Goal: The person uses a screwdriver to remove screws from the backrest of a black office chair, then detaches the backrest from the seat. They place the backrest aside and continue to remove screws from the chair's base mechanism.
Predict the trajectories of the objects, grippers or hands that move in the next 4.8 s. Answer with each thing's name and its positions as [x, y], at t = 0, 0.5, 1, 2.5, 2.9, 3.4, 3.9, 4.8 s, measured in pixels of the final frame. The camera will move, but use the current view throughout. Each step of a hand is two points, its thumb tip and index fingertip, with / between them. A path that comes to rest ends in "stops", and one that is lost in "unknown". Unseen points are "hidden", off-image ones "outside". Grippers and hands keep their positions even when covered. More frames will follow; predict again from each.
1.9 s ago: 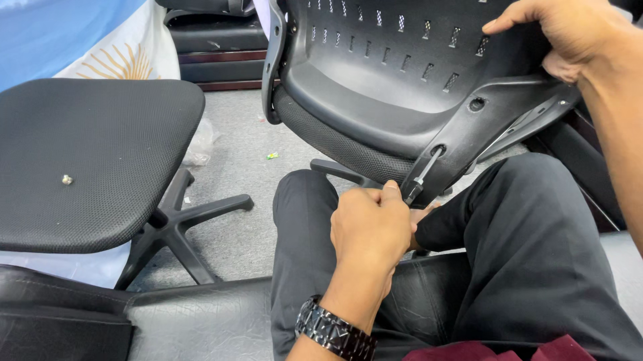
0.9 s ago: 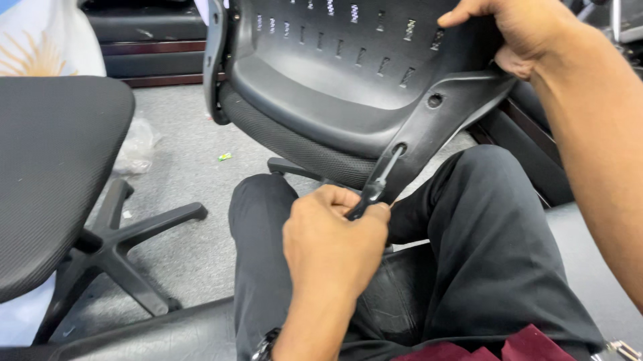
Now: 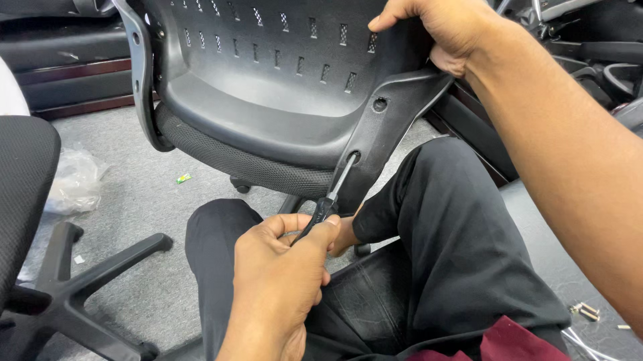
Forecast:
black-handled screwdriver: [323, 209] [338, 211] [342, 198] [339, 195] [335, 208] [330, 210] [335, 210] [336, 205]
left hand: [334, 217]/[319, 232] [328, 210]/[352, 236] [340, 206]/[349, 231] [338, 193]/[336, 219] [343, 210]/[340, 224] [338, 212]/[331, 225] [342, 225]/[329, 235] [343, 212]/[326, 211]
right hand: [381, 23]/[383, 19] [387, 23]/[391, 21] [386, 11]/[390, 13] [385, 4]/[384, 15] [386, 13]/[385, 5] [387, 12]/[389, 8] [381, 14]/[380, 13] [384, 16]/[381, 11]

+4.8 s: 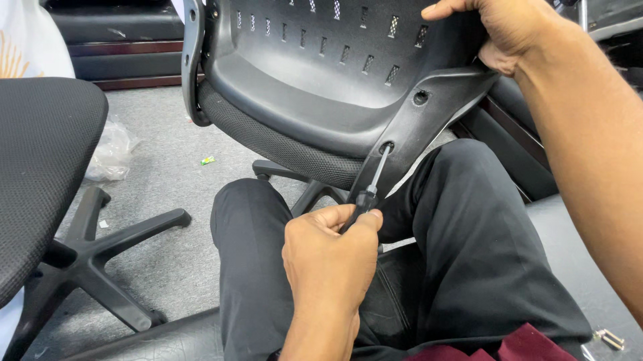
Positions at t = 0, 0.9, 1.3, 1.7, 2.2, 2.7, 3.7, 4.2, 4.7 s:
black-handled screwdriver: [366, 201] [374, 186] [372, 195] [371, 195] [368, 200] [363, 199] [356, 199] [370, 194] [369, 201]
left hand: [373, 208]/[354, 206] [371, 191]/[372, 217] [368, 192]/[380, 221] [380, 194]/[378, 219] [367, 186]/[372, 206] [369, 176]/[376, 196] [350, 196]/[357, 208] [359, 198]/[376, 220] [356, 198]/[375, 223]
right hand: [434, 15]/[430, 11] outside/[438, 4] outside [431, 3]/outside outside outside outside [432, 1]/outside [442, 15]/[447, 2]

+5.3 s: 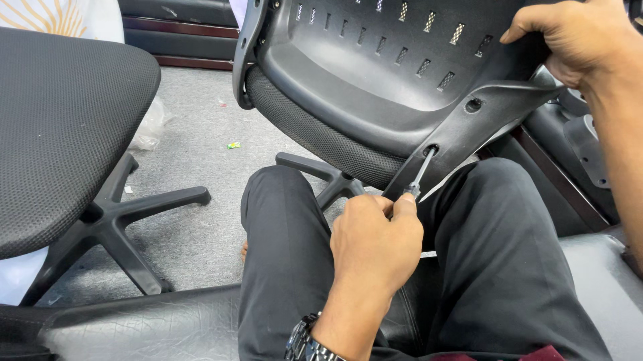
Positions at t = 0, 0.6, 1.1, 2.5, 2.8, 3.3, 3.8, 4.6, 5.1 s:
black-handled screwdriver: [411, 193] [411, 198] [406, 203] [415, 199] [412, 186] [411, 189] [410, 193] [411, 179] [418, 178]
black slotted chair backrest: [394, 43] [395, 44] [397, 45] [400, 26] [398, 20] [400, 17] [402, 17] stops
left hand: [407, 196]/[403, 238] [422, 212]/[414, 216] [419, 220]/[408, 216] [417, 216]/[414, 237] [412, 192]/[413, 203] [407, 195]/[398, 203] [402, 180]/[410, 198] [404, 189]/[392, 181] [414, 185]/[418, 223]
right hand: [521, 34]/[541, 35] [518, 29]/[545, 32] [506, 50]/[528, 23] [492, 56]/[504, 24] [495, 51]/[507, 19] [493, 52]/[502, 26] [491, 55]/[498, 21] [494, 50]/[501, 16] [490, 49]/[501, 12]

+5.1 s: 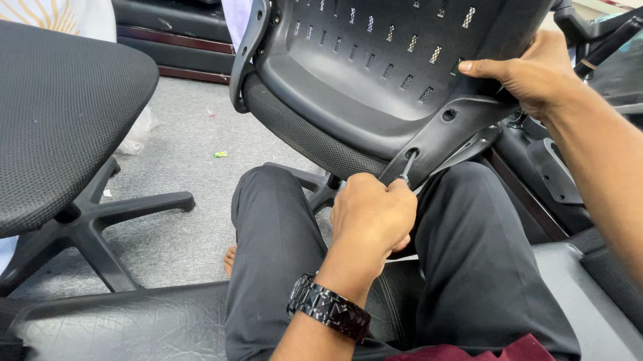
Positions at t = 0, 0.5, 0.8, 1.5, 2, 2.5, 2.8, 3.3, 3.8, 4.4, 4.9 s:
black-handled screwdriver: [402, 179] [398, 183] [397, 178] [384, 179] [385, 179] [387, 180] [390, 180] [391, 183] [391, 181] [401, 182] [402, 179]
black slotted chair backrest: [390, 42] [393, 43] [390, 40] [388, 38] [391, 40] [392, 40] [396, 38] [393, 40] [403, 44] [384, 46] [387, 41]
left hand: [398, 186]/[401, 221] [399, 193]/[385, 196] [398, 183]/[403, 210] [385, 194]/[388, 219] [383, 194]/[387, 220] [386, 191]/[388, 217] [389, 193]/[392, 216] [391, 194]/[392, 217] [388, 196]/[394, 215] [400, 194]/[400, 222] [402, 188]/[399, 207]
right hand: [465, 71]/[475, 41] [475, 90]/[485, 79] [472, 82]/[497, 72] [468, 83]/[499, 69] [471, 84]/[502, 36] [478, 58]/[495, 34] [477, 79]/[490, 56] [462, 74]/[514, 53] [378, 116]/[400, 93] [410, 109]/[413, 82] [426, 90]/[439, 47]

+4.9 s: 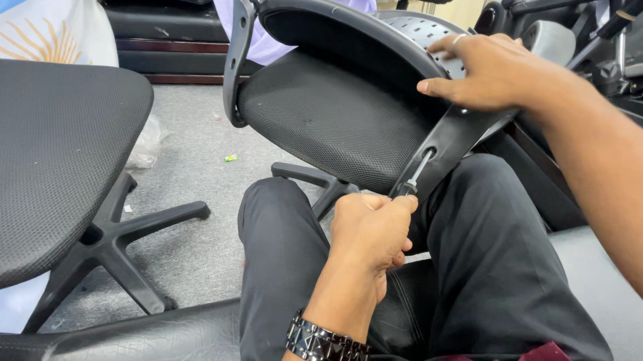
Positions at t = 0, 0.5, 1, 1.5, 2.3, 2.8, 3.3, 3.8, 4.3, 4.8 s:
black-handled screwdriver: [408, 189] [410, 188] [411, 187] [403, 198] [397, 209] [391, 219] [522, 198] [604, 249] [618, 283] [609, 276]
black slotted chair backrest: [387, 38] [408, 52] stops
small silver screw: hidden hidden hidden [431, 152] [427, 161] [453, 163] [546, 218] outside [616, 350] outside
left hand: [409, 199]/[407, 217] [412, 197]/[415, 216] [415, 194]/[415, 212] [405, 207]/[406, 225] [401, 215]/[403, 235] [390, 231]/[382, 255] [557, 230]/[527, 236] [635, 282]/[603, 282] outside/[612, 313] [637, 306]/[608, 308]
right hand: [432, 87]/[443, 40] [477, 126]/[482, 135] [456, 120]/[451, 125] [455, 125]/[450, 130] [426, 168]/[429, 151] [451, 164]/[455, 155] [577, 175]/[575, 176] outside outside outside

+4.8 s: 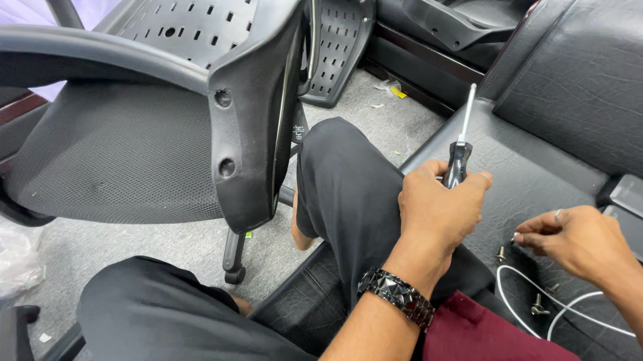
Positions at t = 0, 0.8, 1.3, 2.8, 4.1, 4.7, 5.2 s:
black-handled screwdriver: [458, 157] [408, 131] [158, 159] [284, 23] outside [580, 90] hidden
black slotted chair backrest: [156, 32] [156, 32] [156, 32] [138, 29] outside outside outside
left hand: [486, 175]/[470, 186] [441, 151]/[425, 166] [176, 151]/[224, 212] [128, 10]/[139, 77] outside outside [546, 7]/[537, 13]
right hand: [521, 239]/[527, 233] [452, 134]/[448, 134] [295, 43]/[315, 42] outside/[278, 37] outside outside/[568, 5] outside/[616, 56]

